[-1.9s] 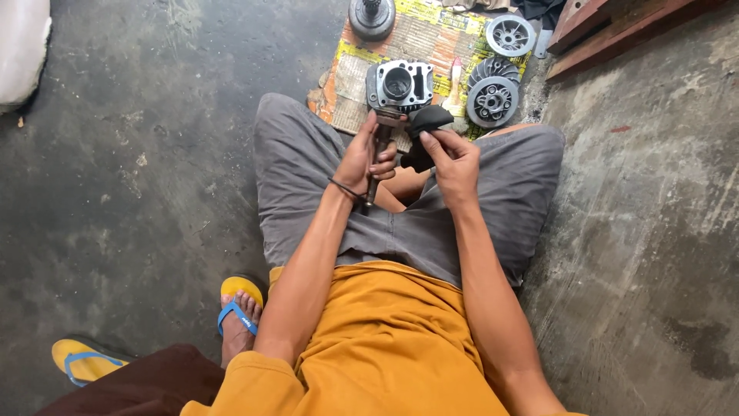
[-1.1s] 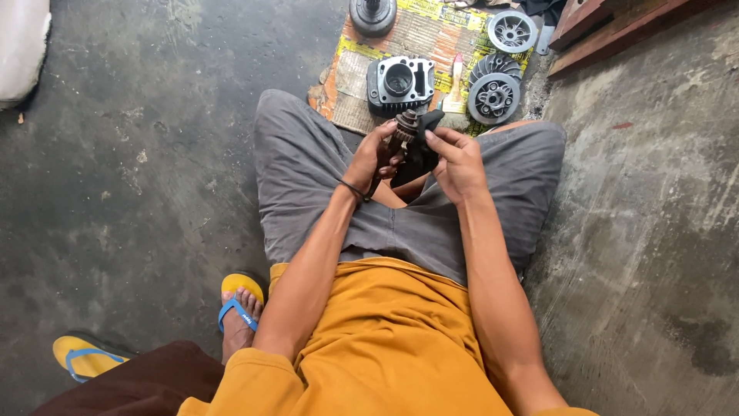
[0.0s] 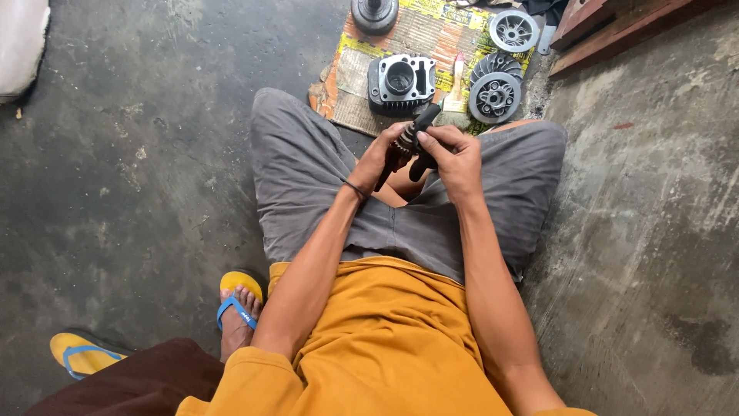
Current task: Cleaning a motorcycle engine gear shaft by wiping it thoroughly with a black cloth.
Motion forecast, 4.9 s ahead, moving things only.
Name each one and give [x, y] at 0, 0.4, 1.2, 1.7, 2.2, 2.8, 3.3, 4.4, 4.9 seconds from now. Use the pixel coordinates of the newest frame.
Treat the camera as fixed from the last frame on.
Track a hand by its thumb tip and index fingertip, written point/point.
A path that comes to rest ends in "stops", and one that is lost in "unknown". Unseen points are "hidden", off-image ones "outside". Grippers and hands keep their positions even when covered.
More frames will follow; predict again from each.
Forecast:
metal gear shaft: [396, 156] [403, 149] [410, 150] [419, 156] [418, 147] [397, 151] [401, 150] [413, 166] [410, 159]
black cloth: [424, 139] [422, 139] [427, 156] [440, 144] [438, 141] [421, 141] [406, 156] [398, 176] [401, 170]
left hand: [395, 130]/[414, 120] [402, 130]/[417, 123] [416, 144]/[425, 130] [421, 176]/[435, 133] [424, 166]/[418, 123] [402, 133]/[402, 116] [388, 118]/[403, 115] [391, 119]/[393, 115] [391, 121]/[395, 117]
right hand: [418, 137]/[421, 131] [419, 134]/[420, 133] [428, 136]/[425, 132] [448, 138]/[443, 134] [441, 134]/[441, 130] [420, 134]/[418, 134] [404, 139]/[411, 137] [392, 152]/[398, 157] [393, 147]/[399, 159]

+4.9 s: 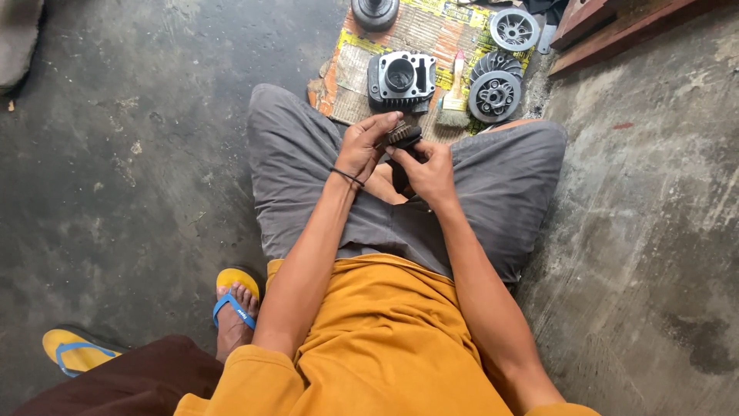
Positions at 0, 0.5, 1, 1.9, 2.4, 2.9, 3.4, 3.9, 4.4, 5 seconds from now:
black cloth: [402, 169] [398, 180] [400, 176] [400, 174] [403, 173] [404, 171] [405, 171] [409, 153] [414, 147] [401, 172]
left hand: [392, 120]/[396, 115] [391, 115]/[400, 108] [391, 118]/[395, 111] [400, 123]/[402, 106] [405, 123]/[408, 111] [404, 118]/[409, 109] [409, 130]/[405, 103] [411, 136]/[395, 97] [417, 128]/[391, 96] [410, 130]/[392, 97]
right hand: [394, 146]/[400, 157] [398, 144]/[410, 162] [406, 130]/[408, 148] [403, 137]/[415, 157] [409, 131]/[408, 144] [407, 131]/[408, 144] [406, 136]/[409, 149] [397, 143]/[405, 161] [404, 145]/[411, 160] [403, 138]/[407, 157]

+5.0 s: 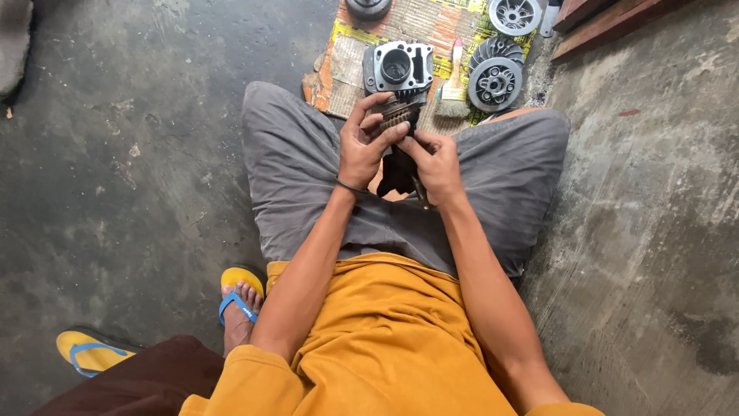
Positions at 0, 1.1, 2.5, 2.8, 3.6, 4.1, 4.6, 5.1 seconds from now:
metal gear shaft: [408, 150] [376, 126] [377, 121] [376, 120] [366, 116] stops
black cloth: [398, 169] [410, 179] [417, 159] [423, 151] [409, 145] stops
left hand: [406, 126]/[387, 93] [338, 93]/[337, 88] [360, 110]/[334, 89] [362, 112]/[328, 85] [370, 112]/[362, 100] [379, 116]/[365, 106] [380, 118]/[371, 107] [379, 118]/[371, 107]
right hand: [399, 135]/[404, 154] [407, 154]/[406, 164] [418, 135]/[412, 145] [423, 147]/[416, 143] [411, 155]/[415, 163] [413, 149]/[420, 161] stops

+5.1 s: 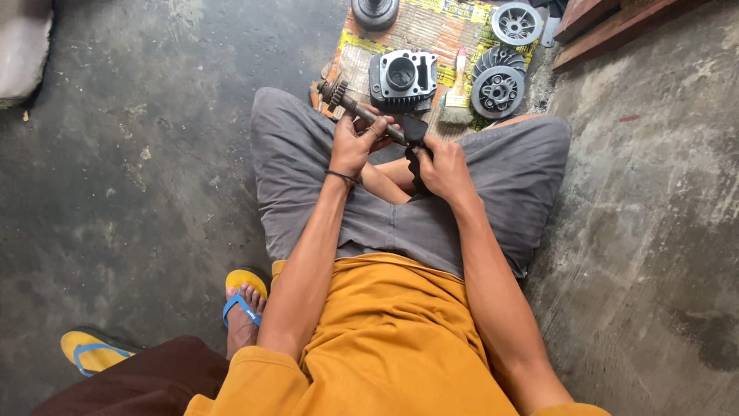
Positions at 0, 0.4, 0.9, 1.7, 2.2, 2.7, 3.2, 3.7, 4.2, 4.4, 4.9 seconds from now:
metal gear shaft: [367, 117] [365, 118] [366, 112] [371, 115] [376, 125] [359, 120] [371, 120] [376, 121] [382, 125] [387, 125] [389, 126]
black cloth: [415, 144] [411, 143] [406, 145] [405, 150] [406, 156] [396, 147] [392, 175] [400, 163] [404, 184] [403, 178] [407, 172]
left hand: [382, 120]/[374, 110] [380, 128]/[373, 104] [382, 127]/[374, 103] [390, 133]/[382, 111] [402, 136]/[389, 125] [383, 121]/[372, 119] [388, 130]/[382, 105] [394, 132]/[384, 114] [404, 140]/[394, 123] [405, 138]/[398, 119] [404, 133]/[397, 121]
right hand: [417, 148]/[426, 159] [414, 152]/[422, 162] [411, 154]/[416, 163] [411, 160]/[416, 166] [412, 166]/[414, 165] [406, 137]/[406, 159] [388, 166]/[394, 175] [400, 166]/[402, 163] [385, 173]/[391, 172] [387, 174]/[397, 180] [409, 165]/[414, 171]

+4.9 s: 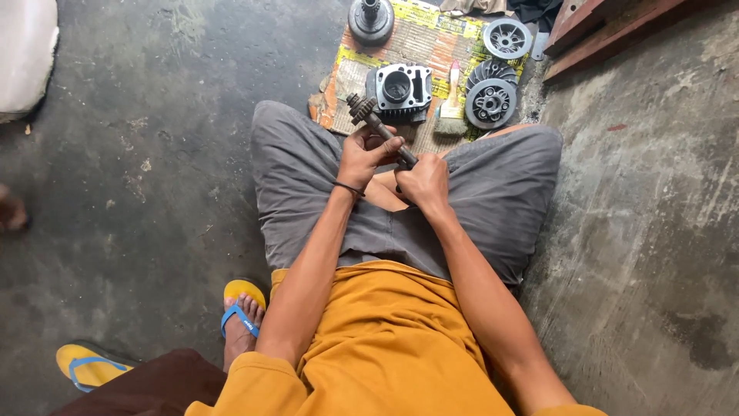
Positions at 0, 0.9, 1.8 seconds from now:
black cloth: [403, 179] [399, 193] [400, 199]
right hand: [404, 172]/[409, 178] [386, 179]/[393, 183] [394, 183]/[393, 186]

